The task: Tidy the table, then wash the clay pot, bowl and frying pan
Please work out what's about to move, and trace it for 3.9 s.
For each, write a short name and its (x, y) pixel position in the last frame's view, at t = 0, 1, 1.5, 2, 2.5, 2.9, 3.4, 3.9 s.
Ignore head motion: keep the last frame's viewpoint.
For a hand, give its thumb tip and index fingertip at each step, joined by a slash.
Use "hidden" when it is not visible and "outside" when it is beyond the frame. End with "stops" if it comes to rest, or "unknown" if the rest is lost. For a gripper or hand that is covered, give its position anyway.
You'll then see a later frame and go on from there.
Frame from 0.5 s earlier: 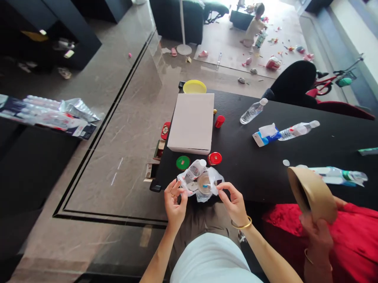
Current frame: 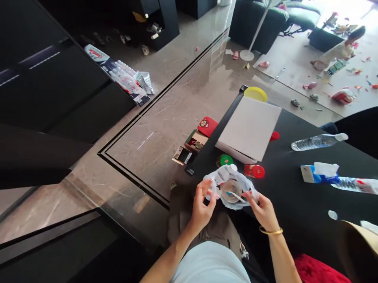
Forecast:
white plastic bag of trash: (230, 189) (71, 128) (99, 61) (112, 29) (124, 45) (127, 56) (129, 67) (137, 80)
left hand: (216, 195)/(210, 182) (66, 135)/(74, 134) (78, 83)/(80, 83) (88, 37)/(90, 37) (124, 62)/(127, 61) (133, 74)/(135, 75) (130, 77)/(130, 77) (130, 76)/(131, 77)
right hand: (245, 195)/(243, 195) (56, 115)/(72, 122) (99, 52)/(111, 63) (110, 20)/(119, 30) (126, 44)/(131, 47) (127, 54)/(131, 57) (131, 66)/(135, 68) (135, 81)/(136, 83)

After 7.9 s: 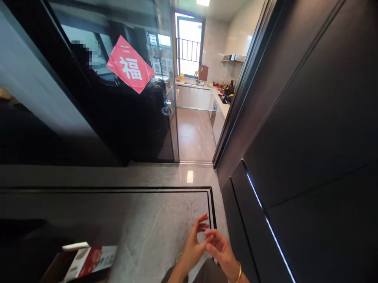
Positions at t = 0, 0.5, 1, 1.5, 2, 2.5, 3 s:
left hand: (213, 237)/(208, 218) (210, 123)/(211, 120) (204, 100)/(203, 98) (205, 94)/(205, 94) (201, 88)/(199, 88) (201, 83)/(200, 84) (198, 79)/(198, 81)
right hand: (209, 247)/(205, 237) (207, 129)/(206, 127) (202, 98)/(202, 100) (204, 92)/(203, 94) (199, 86)/(199, 86) (199, 83)/(200, 83) (198, 78)/(198, 79)

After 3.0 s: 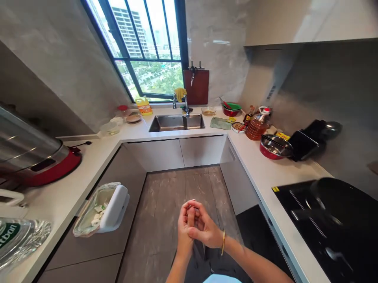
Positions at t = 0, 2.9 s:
left hand: (193, 209)/(193, 205) (176, 120)/(176, 122)
right hand: (190, 235)/(188, 207) (174, 118)/(175, 120)

